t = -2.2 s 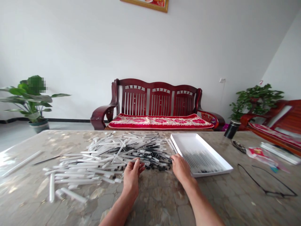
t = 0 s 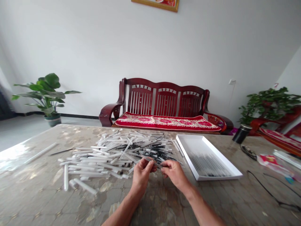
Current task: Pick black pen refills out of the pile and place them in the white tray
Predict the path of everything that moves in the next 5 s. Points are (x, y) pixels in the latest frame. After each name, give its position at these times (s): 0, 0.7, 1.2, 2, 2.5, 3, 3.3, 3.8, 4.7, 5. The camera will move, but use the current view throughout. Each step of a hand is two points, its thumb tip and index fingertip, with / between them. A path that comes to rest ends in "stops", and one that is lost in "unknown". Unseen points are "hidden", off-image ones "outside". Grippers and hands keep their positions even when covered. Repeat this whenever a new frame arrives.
translucent white pen: (155, 163) (186, 146) (224, 149) (220, 161) hidden hidden hidden hidden hidden hidden
left hand: (155, 161)/(153, 162) (164, 168)/(161, 165) (162, 167)/(159, 165) (162, 168)/(159, 166) (152, 160)/(150, 160) (143, 162)/(143, 159) (140, 162)/(139, 158) (145, 164)/(145, 159) unknown
right hand: (159, 168)/(158, 168) (187, 144)/(185, 146) (220, 140)/(220, 143) (216, 157)/(216, 157) (212, 153)/(208, 152) (169, 163)/(166, 164) (163, 160)/(161, 159) (165, 161)/(165, 159) (142, 162)/(141, 161) (151, 159)/(148, 158)

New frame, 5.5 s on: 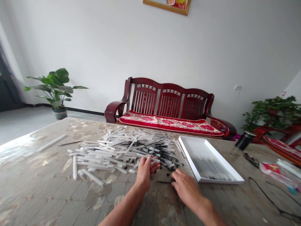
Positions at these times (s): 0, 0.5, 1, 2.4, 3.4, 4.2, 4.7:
thin black pen refill: (164, 182) (168, 167) (165, 163) (162, 159) hidden hidden hidden
left hand: (152, 153)/(151, 158) (148, 152)/(147, 157) (155, 155)/(153, 159) (153, 158)/(152, 159) (155, 159)/(154, 159) (157, 157)/(155, 159) (159, 158)/(156, 160)
right hand: (176, 182)/(173, 183) (174, 168)/(173, 170) (171, 163)/(169, 165) (166, 159)/(165, 160) (165, 160)/(165, 160) (166, 161)/(164, 165) (166, 159)/(165, 165)

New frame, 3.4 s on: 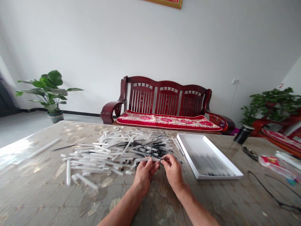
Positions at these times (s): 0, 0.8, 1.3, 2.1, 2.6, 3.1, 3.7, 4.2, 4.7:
translucent white pen: (149, 160) (151, 159) (152, 159) (151, 160) (154, 164) (146, 155) (146, 157) (150, 158) (154, 160)
left hand: (152, 158)/(151, 159) (154, 157)/(152, 159) (155, 157)/(153, 160) (156, 158)/(153, 160) (159, 158)/(163, 170) (152, 154)/(150, 156) (152, 156)/(149, 157) (153, 157)/(150, 157) (155, 158)/(152, 158)
right hand: (163, 159)/(162, 160) (163, 160)/(162, 165) (163, 159)/(162, 165) (162, 158)/(162, 167) (169, 155)/(171, 168) (175, 159)/(171, 158) (173, 161)/(171, 161) (167, 160)/(166, 161) (165, 161)/(162, 161)

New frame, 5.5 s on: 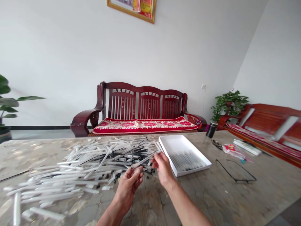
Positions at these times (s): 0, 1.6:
translucent white pen: (145, 160) (193, 152)
right hand: (154, 153)/(154, 155) (191, 150)/(190, 151)

